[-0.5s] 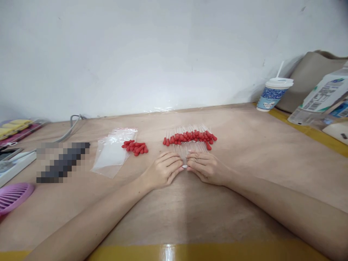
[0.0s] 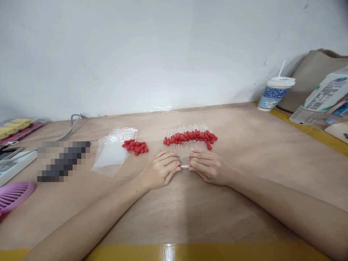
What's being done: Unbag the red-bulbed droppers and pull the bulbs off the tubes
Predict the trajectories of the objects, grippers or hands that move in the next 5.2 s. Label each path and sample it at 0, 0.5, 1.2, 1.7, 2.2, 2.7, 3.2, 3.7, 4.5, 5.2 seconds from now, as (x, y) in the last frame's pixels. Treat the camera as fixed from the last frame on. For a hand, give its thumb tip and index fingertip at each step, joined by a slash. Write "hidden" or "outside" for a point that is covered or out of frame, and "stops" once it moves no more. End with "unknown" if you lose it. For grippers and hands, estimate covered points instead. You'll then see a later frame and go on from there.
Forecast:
red rubber bulb: (179, 167) (176, 167) (126, 129) (122, 137) hidden hidden hidden hidden hidden hidden
clear dropper tube: (187, 167) (187, 166) (202, 144) (200, 147) hidden hidden hidden hidden hidden hidden
red rubber bulb: (165, 141) (165, 141) (165, 141) (165, 141) (165, 141) (166, 142) (165, 140) (163, 140) (177, 162) (181, 163)
clear dropper tube: hidden hidden hidden hidden hidden hidden hidden (169, 132) (186, 161) (187, 162)
left hand: (179, 168)/(181, 166) (175, 166)/(177, 165) (126, 133)/(125, 126) (134, 140)/(128, 139) (138, 136)/(136, 136) (168, 145)/(169, 141) (168, 142)/(170, 142) (160, 145)/(162, 142) (178, 167)/(183, 156) (184, 166)/(188, 160)
right hand: (192, 168)/(190, 168) (196, 166)/(192, 166) (207, 146)/(205, 147) (199, 153)/(201, 151) (196, 158)/(199, 151) (195, 161)/(198, 150) (195, 168)/(196, 148) (198, 158)/(198, 143) (192, 162)/(189, 161) (189, 164)/(186, 161)

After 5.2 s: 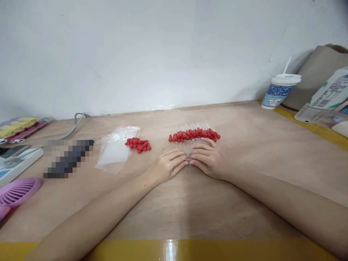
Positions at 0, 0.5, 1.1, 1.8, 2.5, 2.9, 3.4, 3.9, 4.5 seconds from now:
red rubber bulb: (184, 161) (183, 163) (182, 165) (135, 122) (136, 139) hidden hidden hidden hidden
clear dropper tube: (190, 160) (190, 164) (190, 164) (192, 143) (189, 150) hidden hidden hidden hidden
red rubber bulb: hidden hidden hidden (170, 138) (170, 138) (170, 138) (170, 138) (168, 137) (167, 145)
left hand: (187, 164)/(190, 158) (186, 165)/(188, 163) (183, 167)/(185, 165) (137, 126)/(138, 120) (145, 142)/(141, 141) (148, 137)/(146, 138) (166, 142)/(165, 140) (166, 141)/(167, 140) (161, 151)/(165, 149)
right hand: (191, 162)/(189, 159) (193, 165)/(192, 165) (196, 166)/(194, 167) (196, 146)/(193, 146) (186, 161)/(190, 151) (190, 163)/(193, 151) (194, 159)/(196, 151) (196, 157)/(197, 151) (197, 154)/(196, 140)

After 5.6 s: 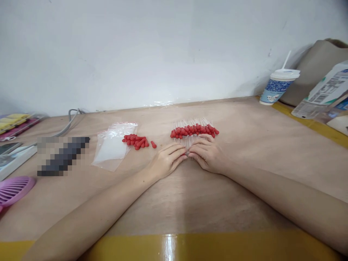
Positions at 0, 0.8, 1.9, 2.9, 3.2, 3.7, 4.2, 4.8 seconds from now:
red rubber bulb: hidden (183, 159) (142, 136) hidden hidden hidden hidden hidden
clear dropper tube: (188, 154) (188, 158) (193, 136) hidden hidden hidden hidden hidden
red rubber bulb: hidden hidden hidden hidden hidden (173, 134) (173, 133) (162, 138)
left hand: (185, 157)/(188, 151) (183, 160)/(186, 158) (146, 137)/(145, 134) (152, 147)/(155, 144) (154, 148)/(156, 142) (171, 140)/(171, 134) (180, 133)/(181, 129) (160, 143)/(162, 138)
right hand: (190, 154)/(190, 154) (190, 158)/(190, 160) (196, 138)/(194, 139) (186, 159)/(189, 144) (190, 161)/(192, 147) (201, 171)/(195, 146) (204, 157)/(201, 142) (201, 150)/(199, 138)

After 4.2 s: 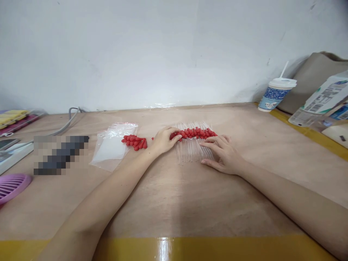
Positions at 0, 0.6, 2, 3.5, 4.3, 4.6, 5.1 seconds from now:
red rubber bulb: (173, 136) (163, 140) (181, 162) (145, 138) hidden hidden hidden
clear dropper tube: hidden (173, 133) (185, 162) (202, 145) hidden hidden hidden
red rubber bulb: hidden (166, 134) (166, 134) (166, 134) (166, 134) (158, 132) (150, 127)
left hand: (180, 135)/(181, 132) (161, 145)/(162, 140) (182, 164)/(185, 161) (150, 138)/(147, 138) (162, 131)/(159, 132) (147, 133)/(141, 135) (146, 137)/(139, 139)
right hand: (203, 161)/(200, 145) (201, 154)/(199, 141) (187, 163)/(186, 164) (204, 145)/(202, 145) (195, 156)/(196, 148) stops

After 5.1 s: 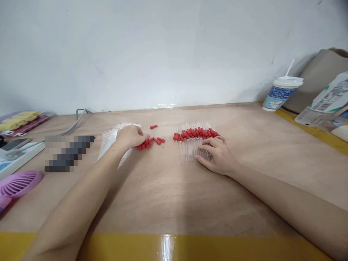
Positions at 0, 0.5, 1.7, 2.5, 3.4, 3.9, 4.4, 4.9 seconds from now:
red rubber bulb: (153, 127) (157, 129) (181, 156) (185, 158) (184, 162) (182, 165) (154, 129) (148, 140)
clear dropper tube: (164, 125) (164, 125) (189, 156) (190, 158) (190, 163) (191, 165) (205, 140) (209, 145)
left hand: (149, 137)/(142, 139) (158, 129)/(155, 128) (180, 160)/(180, 157) (187, 161)/(189, 157) (183, 163)/(186, 163) (182, 166)/(187, 165) (153, 133)/(156, 126) (158, 141)/(153, 140)
right hand: (198, 156)/(199, 150) (198, 156)/(199, 150) (192, 156)/(192, 157) (190, 160)/(192, 158) (192, 165)/(192, 164) (196, 168)/(194, 167) (211, 143)/(208, 140) (213, 143)/(211, 144)

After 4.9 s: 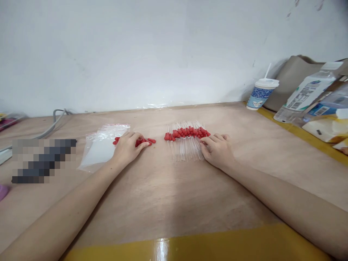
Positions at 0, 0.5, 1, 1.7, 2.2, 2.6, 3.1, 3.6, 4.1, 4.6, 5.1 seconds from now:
red rubber bulb: hidden (167, 137) (169, 135) (173, 153) (174, 158) (180, 159) (178, 163) (175, 165) (131, 131) (126, 136) hidden
clear dropper tube: hidden hidden hidden (183, 150) (185, 158) (184, 158) (184, 162) (184, 165) (201, 139) (200, 144) hidden
left hand: (149, 142)/(143, 141) (158, 142)/(154, 139) (170, 136)/(165, 136) (169, 157)/(168, 158) (176, 163)/(178, 155) (180, 162)/(183, 158) (177, 165)/(181, 164) (174, 167)/(178, 165) (132, 134)/(135, 131) (134, 137)/(132, 136) (164, 136)/(162, 137)
right hand: (203, 142)/(202, 143) (192, 152)/(196, 145) (196, 147)/(197, 144) (190, 159)/(186, 144) (188, 158)/(187, 156) (186, 162)/(183, 158) (187, 165)/(186, 165) (191, 167)/(188, 166) (205, 141)/(203, 140) (201, 144)/(200, 143) (200, 144)/(200, 143)

